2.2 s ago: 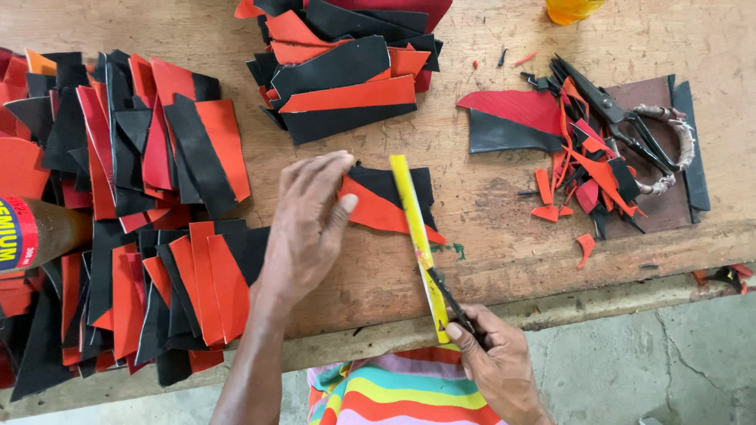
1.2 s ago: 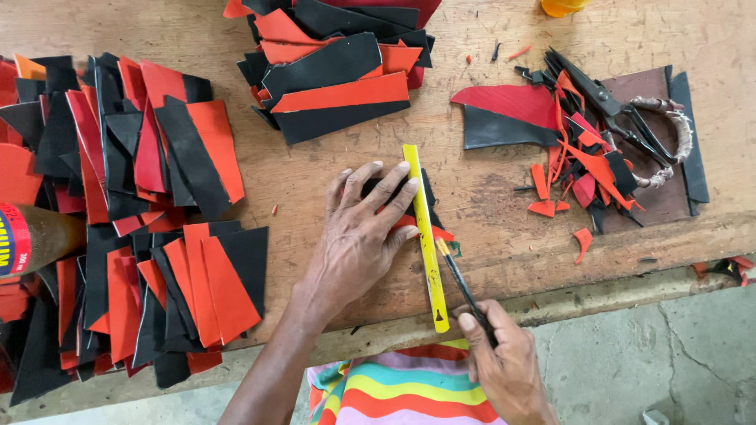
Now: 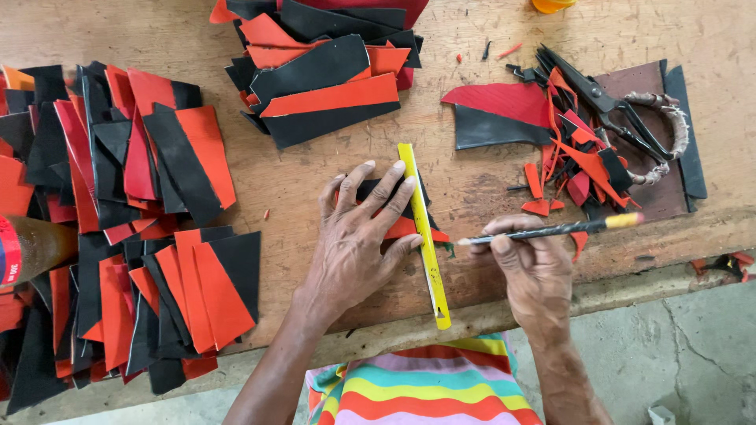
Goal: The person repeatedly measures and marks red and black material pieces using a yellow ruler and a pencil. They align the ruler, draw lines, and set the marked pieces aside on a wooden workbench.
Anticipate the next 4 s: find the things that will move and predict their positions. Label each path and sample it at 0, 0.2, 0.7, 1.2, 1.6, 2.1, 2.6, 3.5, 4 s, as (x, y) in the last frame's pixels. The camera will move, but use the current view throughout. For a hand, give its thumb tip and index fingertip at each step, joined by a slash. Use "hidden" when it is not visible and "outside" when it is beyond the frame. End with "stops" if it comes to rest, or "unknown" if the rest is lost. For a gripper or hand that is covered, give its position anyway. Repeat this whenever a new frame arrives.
yellow ruler: (424, 236) (424, 237) (425, 237) (423, 237) (423, 238) (422, 238) (421, 233) (470, 221) (509, 198)
black pencil with eraser: (550, 230) (531, 233) (515, 232) (512, 232) (505, 206) (505, 186) (456, 214) (500, 235) (532, 244)
left hand: (419, 244)/(410, 181) (417, 244)/(410, 180) (420, 249)/(409, 183) (422, 249)/(407, 185) (422, 249)/(408, 187) (420, 248)/(406, 186) (413, 236)/(399, 173) (285, 167)/(304, 154) (380, 236)/(365, 187)
right hand: (497, 244)/(493, 232) (478, 238)/(475, 227) (462, 242)/(465, 230) (457, 240)/(462, 231) (450, 213)/(454, 207) (450, 196)/(451, 189) (448, 240)/(459, 227) (473, 258)/(495, 247) (511, 235)/(518, 241)

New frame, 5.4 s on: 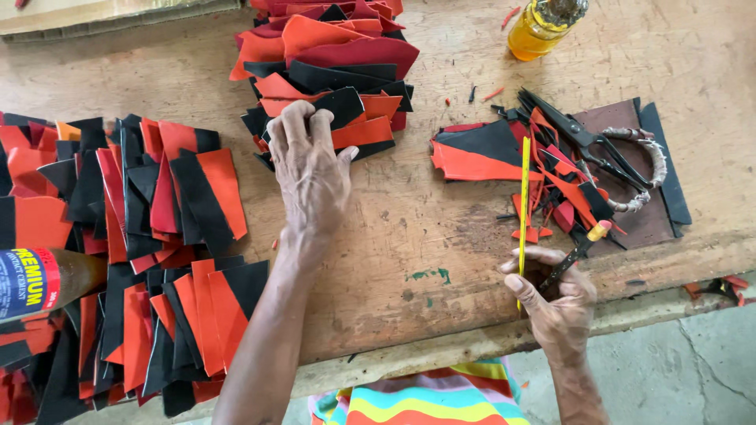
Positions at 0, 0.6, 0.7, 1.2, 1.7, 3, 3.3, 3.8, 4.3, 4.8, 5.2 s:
yellow ruler: (523, 222) (522, 221) (524, 217) (532, 217) (536, 213) hidden (457, 116) (545, 206) (515, 238) stops
black pencil with eraser: (569, 261) (567, 255) (568, 253) (572, 251) (549, 244) hidden (500, 160) (566, 249) (544, 283) stops
narrow red and black leather strip: (352, 142) (394, 207) (400, 212) (400, 212) (406, 214) (482, 261) (394, 292) (418, 251) (400, 261) stops
brown board with black edge strip: (630, 175) (630, 175) (630, 175) (630, 175) (630, 175) hidden (449, 256) (449, 256) (425, 253) (417, 265) (416, 263)
left hand: (353, 154)/(330, 115) (376, 195)/(373, 173) (344, 185)/(345, 178) (353, 191)/(344, 180) (409, 223)/(392, 155) (496, 258)/(503, 239) (396, 279)/(400, 254) (417, 224)/(407, 194) (376, 247)/(366, 174) (378, 308)/(349, 199) (376, 299)/(356, 199)

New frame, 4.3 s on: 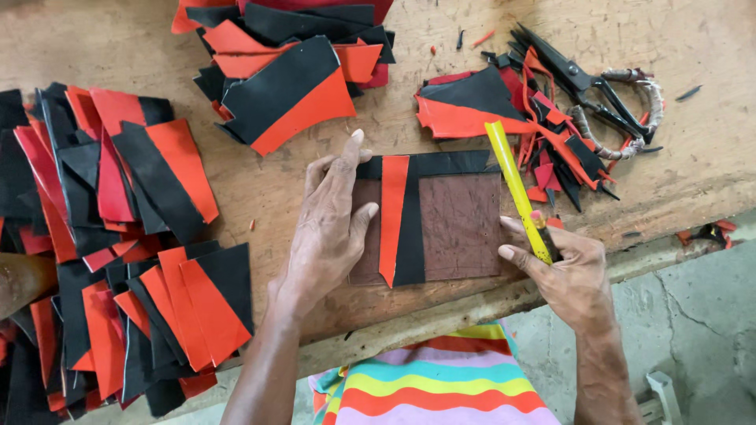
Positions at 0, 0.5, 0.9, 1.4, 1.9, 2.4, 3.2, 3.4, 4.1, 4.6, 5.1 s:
yellow ruler: (519, 195) (517, 197) (515, 193) (483, 136) (490, 132) (485, 132) (497, 129) (482, 134) (488, 131) stops
black pencil with eraser: (549, 241) (547, 244) (543, 242) (501, 170) (503, 161) (501, 159) (523, 160) (510, 167) stops
brown board with black edge strip: (426, 217) (418, 231) stops
left hand: (371, 215)/(355, 132) (377, 280)/(339, 161) (374, 270)/(346, 161) (392, 240)/(384, 167) (370, 181)/(349, 132) (359, 183)/(347, 144) (394, 233)/(377, 156) (392, 230)/(381, 164) (395, 229)/(381, 165) (397, 230)/(377, 150) (419, 235)/(383, 133)
right hand: (505, 252)/(511, 221) (501, 255)/(506, 225) (502, 253)/(506, 224) (468, 206)/(499, 155) (461, 202)/(499, 162) (459, 207)/(499, 167) (474, 194)/(497, 167) (467, 195)/(492, 167) stops

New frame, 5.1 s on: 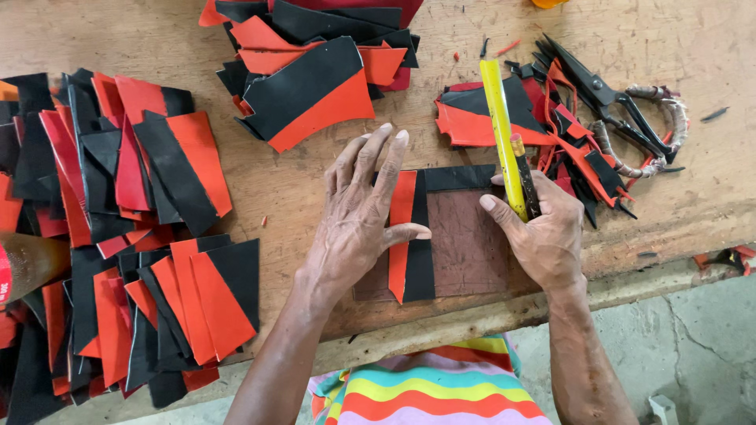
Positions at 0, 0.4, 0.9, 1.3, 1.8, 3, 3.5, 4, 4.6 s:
yellow ruler: (504, 141) (507, 141) (505, 140) (506, 150) (536, 145) (514, 152) (509, 198) stops
black pencil with eraser: (527, 181) (529, 181) (529, 181) (527, 185) (567, 179) (546, 185) (543, 207) stops
narrow red and black leather strip: (410, 235) (412, 236) (412, 236) (413, 236) (413, 234) (412, 234) (410, 237) (413, 243) (416, 258)
left hand: (429, 241)/(400, 136) (429, 235)/(399, 143) (429, 235)/(402, 148) (430, 234)/(403, 152) (429, 232)/(405, 160) (429, 232)/(403, 161) (378, 182)/(380, 152) (412, 238)/(404, 174) (410, 243)/(406, 194)
right hand: (483, 199)/(501, 181) (484, 201)/(503, 182) (484, 200)/(503, 182) (495, 204)/(515, 185) (545, 194)/(570, 172) (530, 207)/(554, 189) (529, 221)/(532, 215) (525, 218)/(525, 211) (524, 216)/(524, 214)

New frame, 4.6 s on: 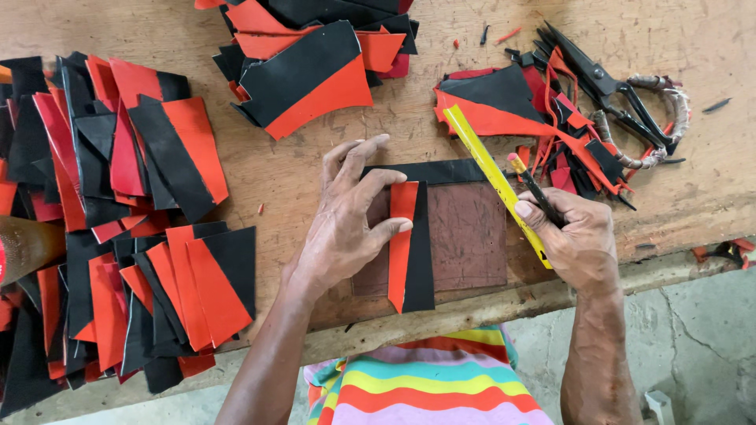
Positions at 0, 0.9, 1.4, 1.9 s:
narrow red and black leather strip: (410, 246) (415, 249) (420, 257) (385, 222)
left hand: (404, 231)/(400, 181) (398, 268)/(411, 186) (402, 264)/(440, 214) (369, 233)/(356, 214)

